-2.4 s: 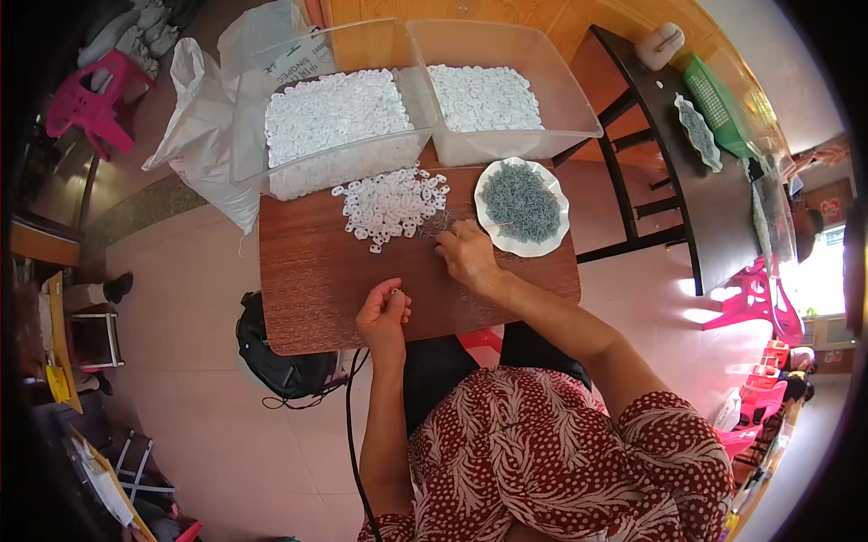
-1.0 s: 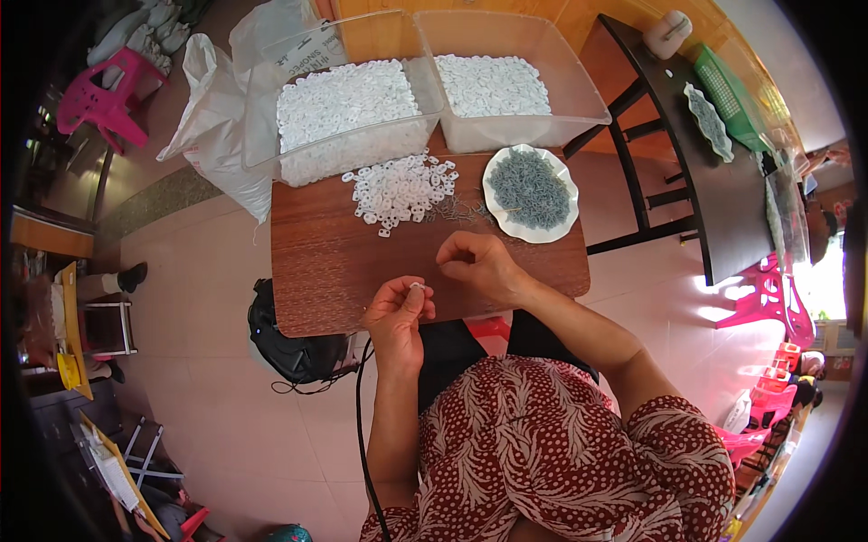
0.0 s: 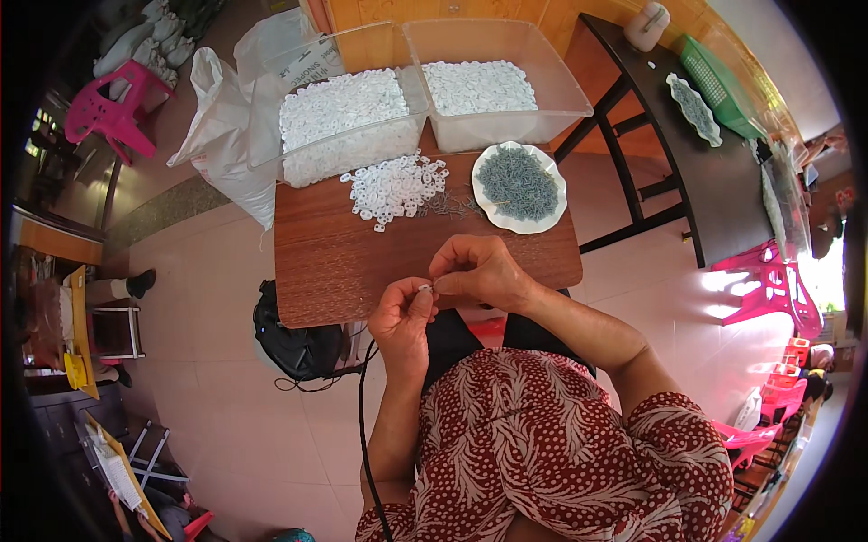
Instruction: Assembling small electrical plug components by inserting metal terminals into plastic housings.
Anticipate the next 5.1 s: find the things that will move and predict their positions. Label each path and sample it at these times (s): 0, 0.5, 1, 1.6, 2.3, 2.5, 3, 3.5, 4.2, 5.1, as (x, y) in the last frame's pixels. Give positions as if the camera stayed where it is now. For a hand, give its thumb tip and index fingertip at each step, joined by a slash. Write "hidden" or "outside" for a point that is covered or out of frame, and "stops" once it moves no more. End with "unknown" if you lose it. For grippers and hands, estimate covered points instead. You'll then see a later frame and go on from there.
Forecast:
white plastic housing: (425, 289) (420, 286) (418, 284) (417, 284) (411, 281) (410, 285) (399, 278) (386, 276) (383, 276) (386, 266)
white plastic housing: hidden hidden hidden hidden hidden hidden hidden hidden (401, 226) (408, 255)
small metal wire terminal: (433, 283) (427, 279) (425, 279) (421, 279) (414, 278) (413, 282) (400, 276) (389, 271) (387, 273) (390, 264)
left hand: (428, 287)/(427, 285) (423, 284)/(424, 283) (420, 282)/(421, 281) (421, 282)/(421, 283) (409, 280)/(413, 277) (410, 285)/(414, 281) (400, 276)/(401, 274) (382, 275)/(384, 273) (382, 276)/(384, 274) (384, 266)/(385, 263)
right hand: (440, 288)/(438, 274) (434, 284)/(432, 273) (433, 279)/(430, 268) (428, 280)/(426, 268) (424, 277)/(423, 271) (420, 284)/(424, 280) (407, 272)/(412, 273) (408, 217)/(403, 209) (412, 229)/(403, 224) (410, 259)/(408, 250)

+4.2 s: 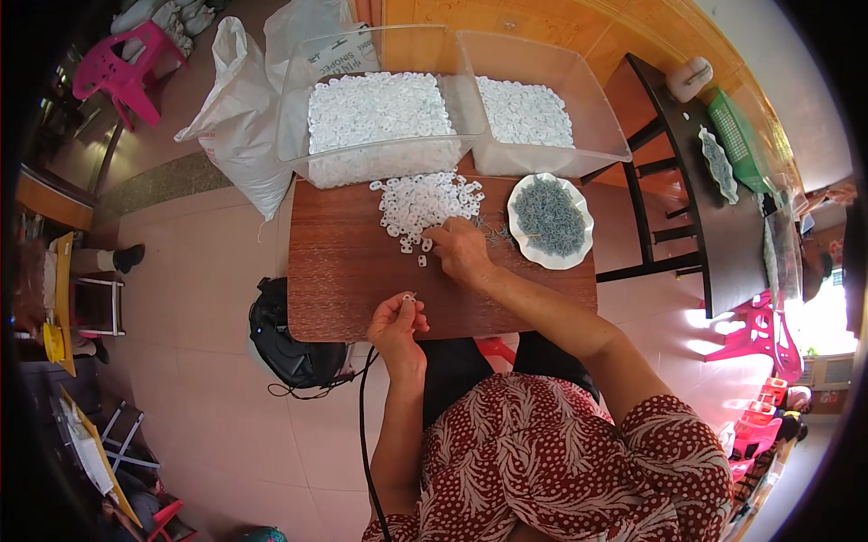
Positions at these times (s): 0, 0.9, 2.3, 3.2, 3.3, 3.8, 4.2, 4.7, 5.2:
white plastic housing: (408, 297) (418, 291) (442, 302) (458, 312) stops
white plastic housing: (427, 244) (441, 280) (466, 302) (464, 294) (464, 294) (460, 301) (459, 305) stops
small metal wire terminal: (412, 294) (424, 288) (448, 298) (462, 307) (463, 307) hidden hidden hidden hidden
left hand: (407, 297)/(408, 295) (417, 290)/(417, 286) (440, 302)/(442, 297) (459, 312)/(454, 304) (459, 313)/(455, 305) (458, 312)/(455, 305) (460, 314)/(454, 300) stops
right hand: (438, 249)/(430, 242) (444, 285)/(442, 275) (466, 309)/(466, 298) (474, 294)/(466, 289) (473, 295)/(466, 290) (470, 305)/(465, 296) (470, 307)/(464, 300) (466, 326)/(464, 303) (468, 321)/(467, 301)

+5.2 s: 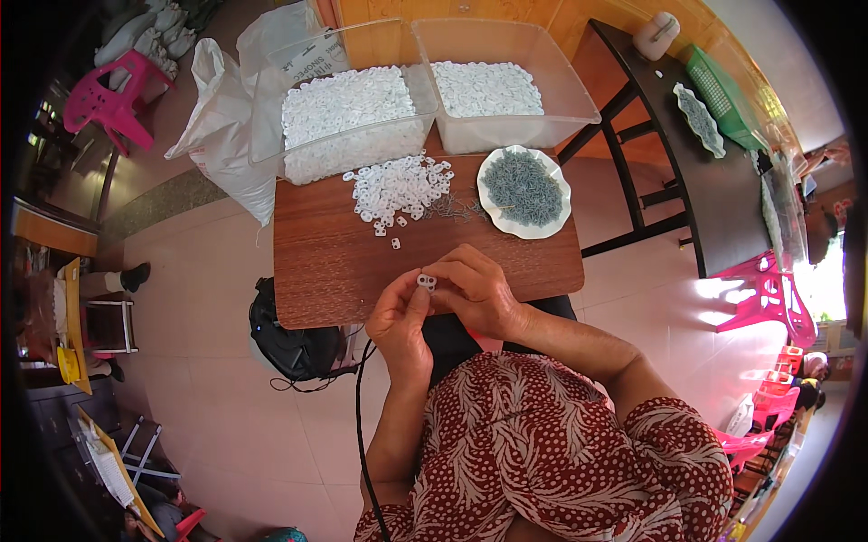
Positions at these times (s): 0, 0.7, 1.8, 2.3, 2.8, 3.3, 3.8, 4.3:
white plastic housing: (425, 285) (420, 292) (418, 301) (419, 309) (422, 311) (414, 296) hidden hidden
white plastic housing: (427, 280) (423, 289) (421, 297) (421, 305) (424, 308) (415, 295) hidden hidden
left hand: (420, 288)/(417, 272) (413, 298)/(414, 282) (408, 305)/(412, 291) (411, 315)/(413, 300) (412, 321)/(412, 304) (409, 306)/(411, 293) (398, 247)/(388, 248) (405, 252)/(403, 247)
right hand: (436, 293)/(431, 273) (429, 301)/(423, 274) (425, 310)/(424, 281) (426, 317)/(425, 293) (425, 317)/(425, 295) (422, 302)/(422, 290) (475, 110)/(476, 102) (466, 191)/(458, 185)

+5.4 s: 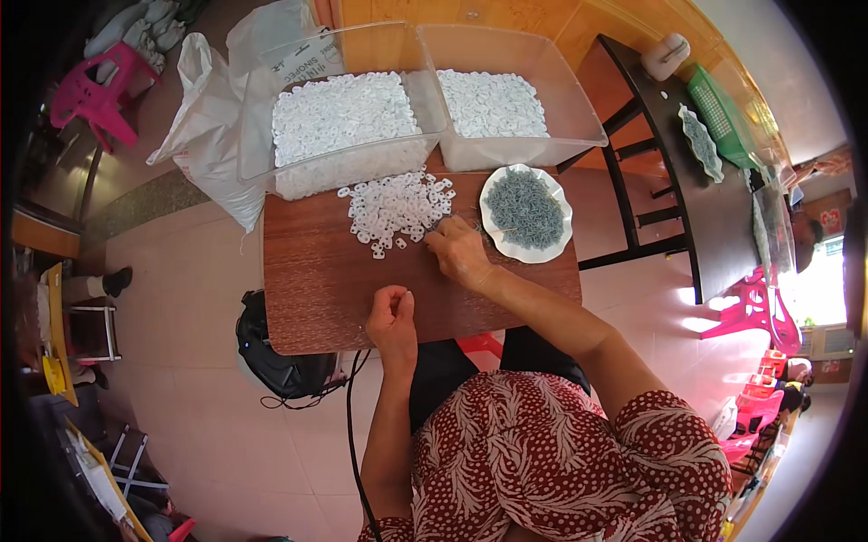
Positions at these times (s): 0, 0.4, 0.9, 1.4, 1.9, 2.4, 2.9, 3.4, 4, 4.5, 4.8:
white plastic housing: (407, 293) (402, 300) (404, 301) (423, 310) (437, 324) (434, 327) (436, 328) (436, 329) (436, 331) (435, 327) (431, 325)
small metal wire terminal: hidden hidden hidden (426, 305) (440, 314) (436, 316) stops
left hand: (407, 296)/(404, 292) (404, 298)/(401, 295) (406, 296)/(403, 293) (425, 308)/(416, 300) (435, 320)/(435, 312) (432, 325)/(433, 317) (434, 325)/(436, 318) (434, 326)/(436, 319) (433, 328)/(435, 321) (433, 327)/(436, 320) (430, 323)/(431, 314)
right hand: (439, 248)/(434, 244) (435, 254)/(430, 247) (432, 261)/(432, 257) (433, 307)/(432, 298) (447, 316)/(447, 303) (443, 321)/(443, 309) (445, 319)/(445, 307) (445, 320)/(443, 309) (444, 323)/(441, 314) stops

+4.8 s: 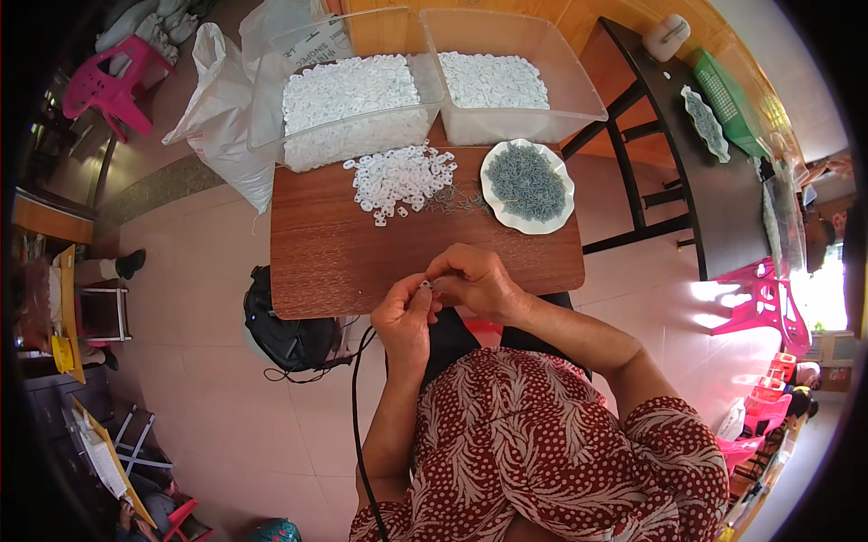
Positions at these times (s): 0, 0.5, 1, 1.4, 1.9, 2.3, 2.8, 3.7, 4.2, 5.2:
white plastic housing: (426, 285) (428, 285) (402, 274) (383, 266) (383, 264) (414, 266) (435, 275) stops
white plastic housing: hidden hidden hidden hidden (400, 227) (424, 255) (443, 260) (439, 264) (437, 266) (434, 272)
small metal wire terminal: (430, 282) (413, 274) (398, 266) (387, 260) (387, 259) (417, 262) (440, 271) (436, 273) hidden hidden
left hand: (426, 285)/(428, 277) (428, 286)/(431, 276) (409, 272)/(410, 267) (383, 264)/(383, 257) (382, 262)/(382, 256) (412, 262)/(413, 256) (435, 273)/(436, 266) (432, 275)/(433, 269) (432, 277)/(434, 269) (434, 279)/(427, 259)
right hand: (438, 283)/(434, 275) (436, 282)/(439, 277) (411, 271)/(418, 268) (398, 197)/(387, 191) (404, 226)/(403, 220) (426, 259)/(427, 255) (446, 263)/(442, 255) (444, 259)/(437, 258) (442, 265)/(436, 258) (442, 277)/(437, 264)

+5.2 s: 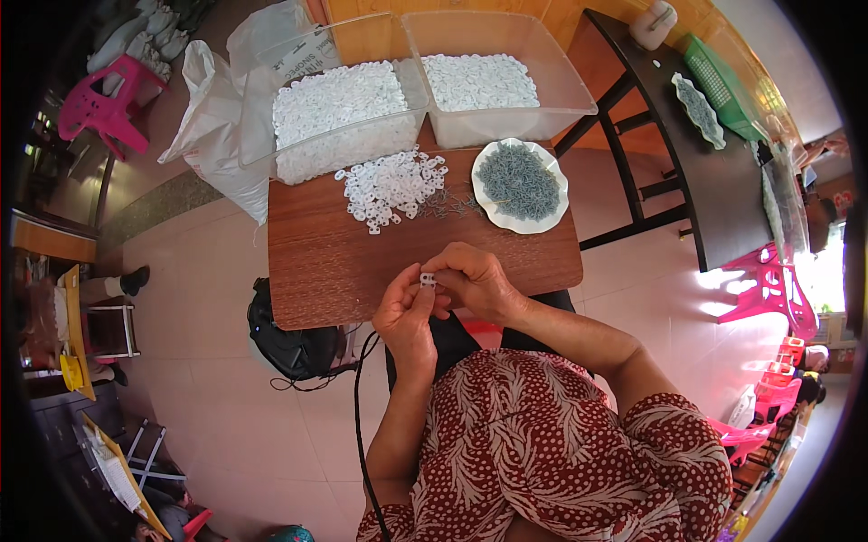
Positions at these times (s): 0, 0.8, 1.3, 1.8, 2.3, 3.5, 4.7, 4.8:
white plastic housing: (427, 282) (427, 283) (426, 287) (424, 285) (423, 289) (419, 303) hidden hidden
white plastic housing: (427, 278) (430, 279) (428, 283) (427, 281) (426, 286) (421, 300) hidden hidden
left hand: (428, 285)/(421, 265) (423, 285)/(422, 271) (422, 288)/(417, 274) (423, 290)/(419, 272) (420, 294)/(417, 278) (411, 312)/(409, 290) (381, 241)/(370, 235) (384, 245)/(373, 238)
right hand: (436, 282)/(430, 270) (438, 292)/(430, 269) (434, 295)/(432, 276) (435, 293)/(432, 272) (433, 298)/(430, 273) (423, 309)/(426, 291) (463, 171)/(453, 165) (457, 208)/(449, 203)

